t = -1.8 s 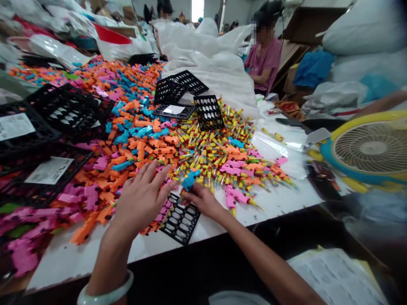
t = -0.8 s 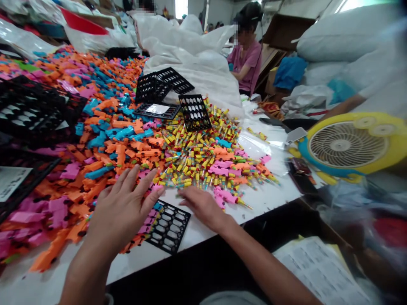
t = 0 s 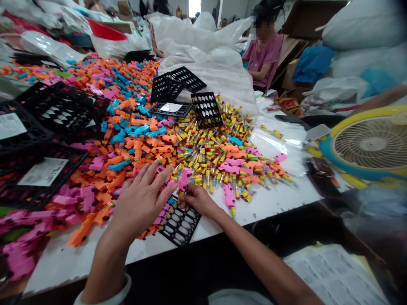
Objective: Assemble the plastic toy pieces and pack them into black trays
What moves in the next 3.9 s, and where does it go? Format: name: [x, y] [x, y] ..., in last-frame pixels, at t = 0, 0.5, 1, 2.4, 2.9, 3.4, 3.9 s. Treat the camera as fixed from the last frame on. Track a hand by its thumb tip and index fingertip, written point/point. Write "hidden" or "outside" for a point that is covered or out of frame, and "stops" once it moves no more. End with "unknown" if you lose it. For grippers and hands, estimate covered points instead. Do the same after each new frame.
pink toy car pen: [184, 179] [174, 192] hidden hidden hidden hidden hidden
pink toy car pen: [229, 196] [229, 196] [219, 200] [163, 237] [162, 227] stops
pink toy car pen: [230, 168] [230, 168] [230, 168] [230, 168] [230, 168] [204, 183] [170, 218]
left hand: [174, 187]/[171, 168] [175, 187]/[171, 168] [170, 185]/[168, 165] [174, 195]/[177, 178] [172, 189]/[175, 172] stops
right hand: [180, 198]/[178, 195] [177, 203]/[176, 203] [229, 210]/[234, 213] [172, 240]/[167, 238] [231, 181]/[228, 178] [203, 198]/[204, 196] [178, 226]/[175, 225]

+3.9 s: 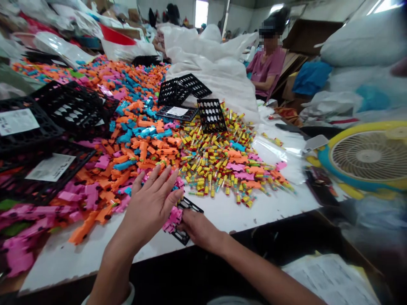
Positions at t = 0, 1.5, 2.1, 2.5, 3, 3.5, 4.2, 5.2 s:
orange toy car pen: [237, 168] [245, 179] [187, 198] [182, 212] hidden hidden hidden hidden
orange toy car pen: [237, 157] [237, 157] [237, 157] [237, 157] [227, 160] [191, 199] [183, 208] hidden
pink toy car pen: hidden [229, 176] [229, 176] [229, 176] [229, 176] [229, 176] [225, 177] [200, 184]
left hand: [180, 194]/[178, 172] [180, 186]/[174, 166] [183, 188]/[184, 172] [188, 192]/[185, 172] [187, 191]/[185, 173] [187, 191]/[185, 172] [190, 192]/[185, 172] [183, 198]/[186, 179]
right hand: [180, 227]/[177, 226] [247, 172]/[244, 170] [184, 218]/[181, 216] [196, 206]/[190, 203] [227, 172]/[228, 171] [187, 214]/[186, 212] [237, 173]/[234, 172] [187, 206]/[185, 201]

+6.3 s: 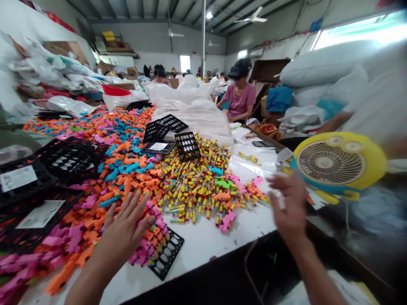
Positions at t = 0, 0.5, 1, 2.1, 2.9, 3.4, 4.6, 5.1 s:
blue toy car pen: [217, 171] [217, 171] [217, 171] [178, 214] [171, 225] [169, 220] hidden hidden
pink toy car pen: [227, 220] [227, 220] [227, 220] [227, 220] [227, 220] [227, 220] [163, 263] [153, 263]
right hand: [270, 198]/[288, 177] [215, 219]/[214, 201] [237, 193]/[231, 185] [174, 230]/[176, 228] [183, 229]/[178, 222] [221, 210]/[218, 209] [167, 271]/[164, 271] [233, 197]/[229, 192]

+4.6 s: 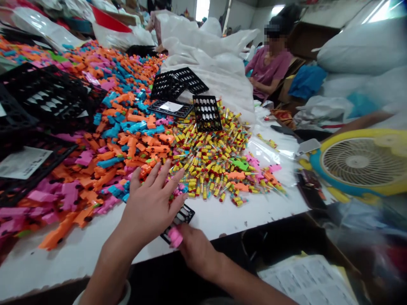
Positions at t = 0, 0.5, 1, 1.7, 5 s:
orange toy car pen: [237, 175] [237, 175] [242, 170] [184, 226] hidden
right hand: [175, 241]/[172, 240] [255, 178]/[250, 173] [243, 184]/[245, 180] [178, 234]/[179, 236] unknown

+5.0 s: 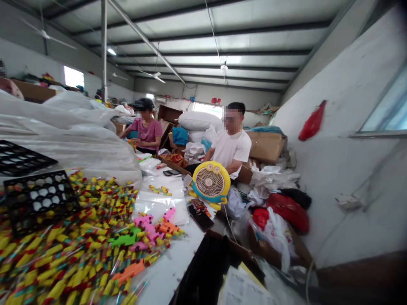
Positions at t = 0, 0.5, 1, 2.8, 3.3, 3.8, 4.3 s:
pink toy car pen: [149, 230] [149, 230] [149, 230] [90, 280] [93, 283] [96, 287] outside

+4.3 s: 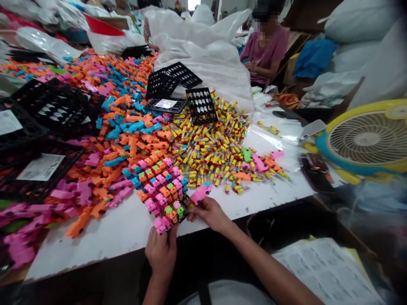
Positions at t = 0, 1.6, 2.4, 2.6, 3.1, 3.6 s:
pink toy car pen: [200, 194] [181, 204] [181, 204] [181, 204] [181, 204] hidden
green toy car pen: [247, 156] [246, 157] [186, 200] stops
orange toy car pen: [244, 176] [244, 176] [244, 176] [244, 176] [244, 176] [214, 182]
left hand: [174, 225]/[172, 226] [171, 225]/[168, 233] [171, 227]/[170, 224] [171, 227]/[170, 224] [175, 227]/[170, 227] [169, 202]/[167, 175]
right hand: [189, 208]/[190, 205] [245, 168]/[249, 168] [189, 212]/[190, 211] [220, 187]/[218, 185] [250, 177]/[246, 172] [208, 196]/[208, 193]

